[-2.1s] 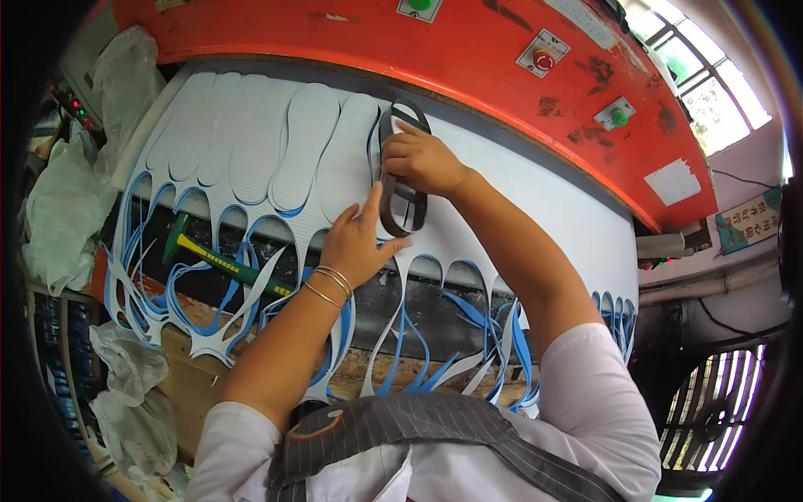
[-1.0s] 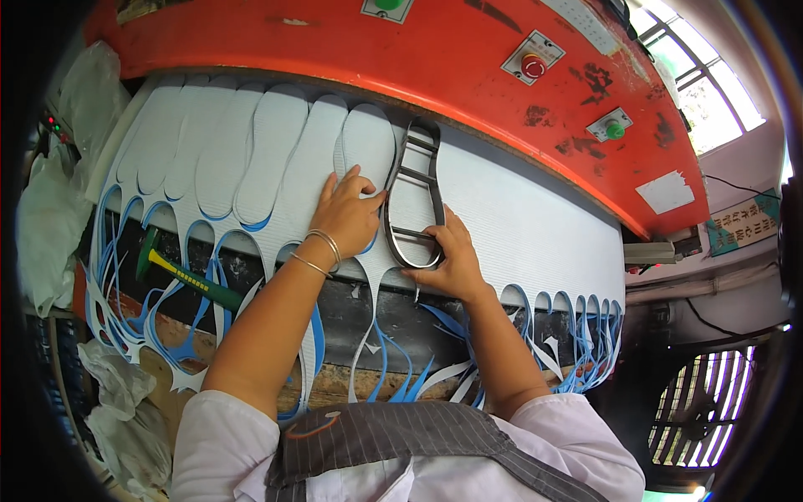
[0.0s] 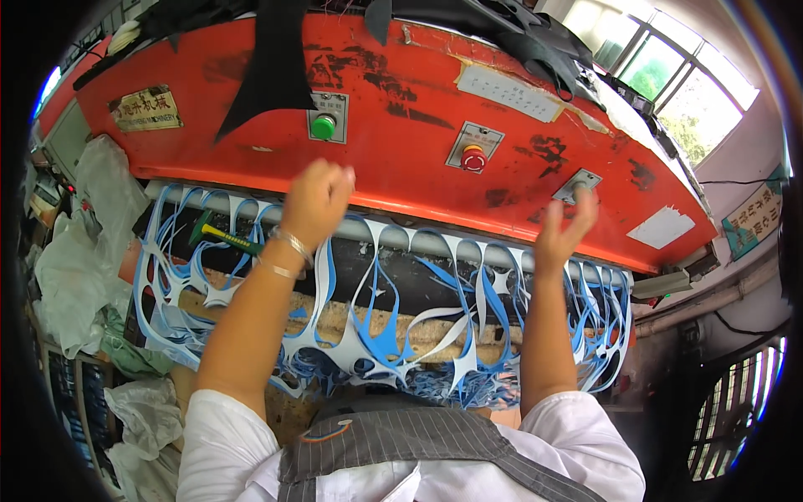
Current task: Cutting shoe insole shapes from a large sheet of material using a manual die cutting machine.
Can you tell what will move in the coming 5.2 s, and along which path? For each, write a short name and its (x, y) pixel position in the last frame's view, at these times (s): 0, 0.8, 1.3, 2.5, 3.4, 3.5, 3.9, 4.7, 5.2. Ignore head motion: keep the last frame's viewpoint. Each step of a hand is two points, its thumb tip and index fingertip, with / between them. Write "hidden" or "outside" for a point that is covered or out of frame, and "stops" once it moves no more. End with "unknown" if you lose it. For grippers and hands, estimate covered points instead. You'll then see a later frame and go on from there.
metal insole-shaped cutting die: (400, 202) (400, 202) (400, 161) (446, 178) (452, 186) (450, 193) (466, 157) stops
large white and blue foam sheet: (383, 238) (421, 216) (433, 187) (433, 187) (415, 216) (413, 220) (412, 195) (435, 212) (433, 190)
left hand: (351, 176)/(341, 191) (365, 306)/(334, 316) (377, 220)/(371, 210) (406, 177)/(408, 163) (420, 180)/(417, 177) (419, 191)/(411, 186) (367, 91)/(350, 109) (453, 310)/(440, 301) (450, 230)/(433, 218)
right hand: (552, 205)/(579, 189) (403, 349)/(408, 329) (372, 170)/(363, 159) (441, 191)/(458, 165) (441, 247)/(455, 208) (443, 246)/(462, 203) (597, 124)/(624, 129) (450, 321)/(460, 311) (458, 209)/(451, 196)

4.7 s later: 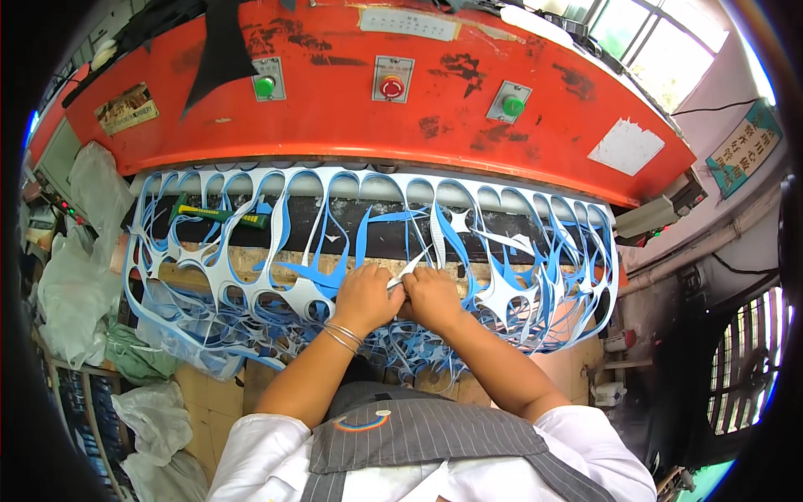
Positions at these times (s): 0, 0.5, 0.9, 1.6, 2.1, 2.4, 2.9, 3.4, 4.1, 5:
metal insole-shaped cutting die: (364, 145) (364, 145) (388, 153) (435, 166) (416, 160) (420, 170) (422, 184) (422, 184) (422, 184) (427, 162)
large white and blue foam sheet: (374, 195) (370, 174) (370, 174) (370, 174) (370, 174) (377, 186) (370, 211) (370, 211) (415, 201) (445, 185)
left hand: (400, 289)/(388, 281) (396, 210)/(378, 200) (397, 205)/(380, 199) (398, 177)/(399, 164) (386, 176)/(394, 163) (389, 182)/(400, 171) (259, 96)/(262, 102) (402, 307)/(394, 309) (435, 274)/(421, 287) (424, 217)/(409, 197)
right hand: (403, 300)/(411, 289) (403, 188)/(396, 175) (380, 166)/(372, 163) (441, 142)/(444, 140) (421, 225)/(430, 188) (423, 225)/(433, 195) (498, 120)/(512, 114) (444, 335)/(447, 302) (465, 306)/(464, 292) (428, 142)/(426, 136)

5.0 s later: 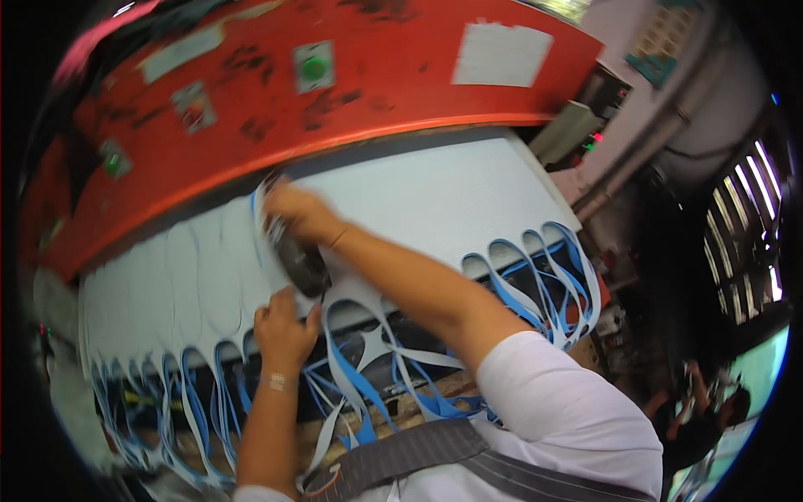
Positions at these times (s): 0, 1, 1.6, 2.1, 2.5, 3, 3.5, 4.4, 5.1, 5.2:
metal insole-shaped cutting die: (294, 238) (354, 243) (372, 275) (372, 275) (372, 275) (372, 275) (398, 255) (445, 208) (413, 302) (415, 296)
large white and blue foam sheet: (326, 257) (296, 294) (285, 327) (285, 327) (295, 329) (305, 352) stops
left hand: (316, 311)/(290, 293) (310, 235)/(308, 217) (141, 278)/(150, 278) (301, 427)/(299, 428) (382, 447)/(370, 451) (405, 433)/(380, 422) (456, 341)/(434, 330) (416, 326)/(411, 325) (379, 356)/(387, 329) (383, 353)/(390, 327)
right hand: (278, 221)/(270, 217) (374, 317)/(369, 267) (382, 233)/(404, 176) (410, 418)/(415, 394) (440, 431)/(435, 422) (437, 417)/(428, 393) (454, 323)/(457, 316) (449, 220)/(435, 208) (444, 360)/(434, 308) (448, 369)/(442, 324)

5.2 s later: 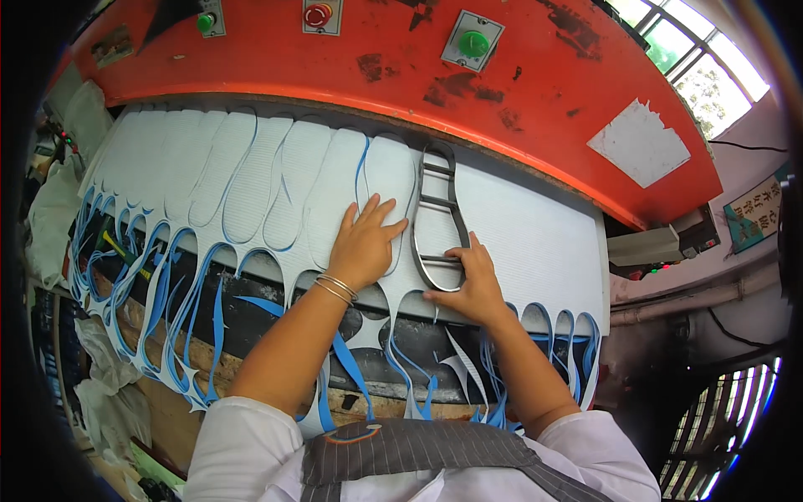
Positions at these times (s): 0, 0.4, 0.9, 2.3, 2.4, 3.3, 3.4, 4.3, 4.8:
metal insole-shaped cutting die: (438, 217) (435, 226) (456, 204) (456, 204) (465, 203) (517, 214) (526, 172) (472, 213) (470, 223)
large white and blue foam sheet: (326, 220) (319, 224) (277, 214) (277, 214) (277, 214) (277, 214) (277, 214) (277, 214) (348, 234)
left hand: (382, 242)/(403, 223) (385, 239)/(405, 220) (174, 67)/(158, 61) (461, 287)/(450, 274) (466, 276)/(458, 259) (483, 293)/(458, 258) (465, 278)/(435, 263) (426, 189)/(437, 167) (422, 184)/(429, 167)
right hand: (430, 297)/(449, 250) (424, 291)/(449, 253) (451, 128)/(487, 100) (499, 278)/(496, 262) (483, 242)/(474, 215) (504, 177)/(502, 179) (530, 152)/(529, 147) (458, 295)/(477, 245) (457, 285)/(475, 240)

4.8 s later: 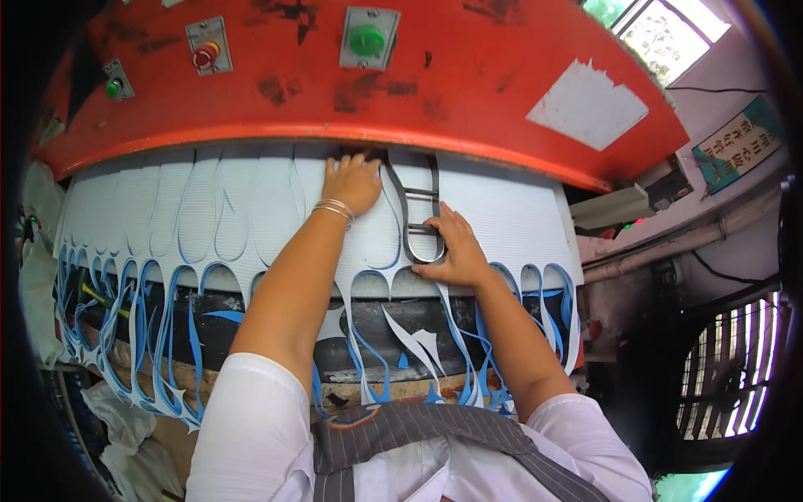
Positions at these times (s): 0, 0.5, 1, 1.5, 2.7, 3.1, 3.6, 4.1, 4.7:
metal insole-shaped cutting die: (418, 205) (399, 174) hidden hidden (463, 186) (402, 171) (452, 150) (456, 193) (461, 202)
large white and blue foam sheet: (295, 238) (237, 185) (237, 185) (248, 187) (273, 199) (273, 199) (273, 199) (273, 199) (320, 226)
left hand: (367, 174)/(372, 156) (108, 126)/(84, 122) (286, 263)/(290, 243) (436, 293)/(423, 293) (471, 265)/(465, 259) (399, 237)/(391, 230) (424, 222)/(408, 219) (428, 185)/(433, 168) (432, 230)/(436, 212)
right hand: (418, 268)/(429, 220) (355, 86)/(381, 57) (401, 312)/(409, 284) (441, 311)/(450, 288) (483, 239)/(480, 228) (376, 180)/(370, 177) (460, 139)/(465, 132) (462, 163)/(467, 153) (469, 265)/(479, 228)

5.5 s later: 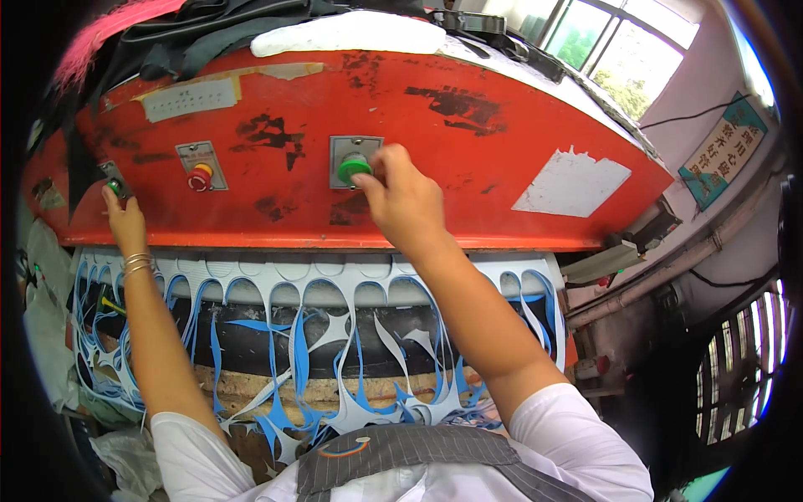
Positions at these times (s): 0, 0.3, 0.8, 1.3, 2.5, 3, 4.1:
metal insole-shaped cutting die: hidden hidden hidden (459, 244) (454, 272) (477, 247) (464, 236)
large white and blue foam sheet: (295, 276) (295, 276) (328, 279) (296, 262) (296, 262) (296, 262) (316, 273)
left hand: (131, 193)/(109, 185) (197, 278)/(193, 264) (434, 392)/(422, 396) (452, 330)/(440, 312) (460, 315)/(443, 287) (433, 230)/(434, 222) (417, 221)/(417, 211)
right hand: (360, 189)/(384, 168) (390, 317)/(408, 302) (444, 412)/(452, 385) (473, 312)/(472, 296) (440, 256)/(439, 253) (485, 228)/(484, 225) (472, 289)/(479, 247)

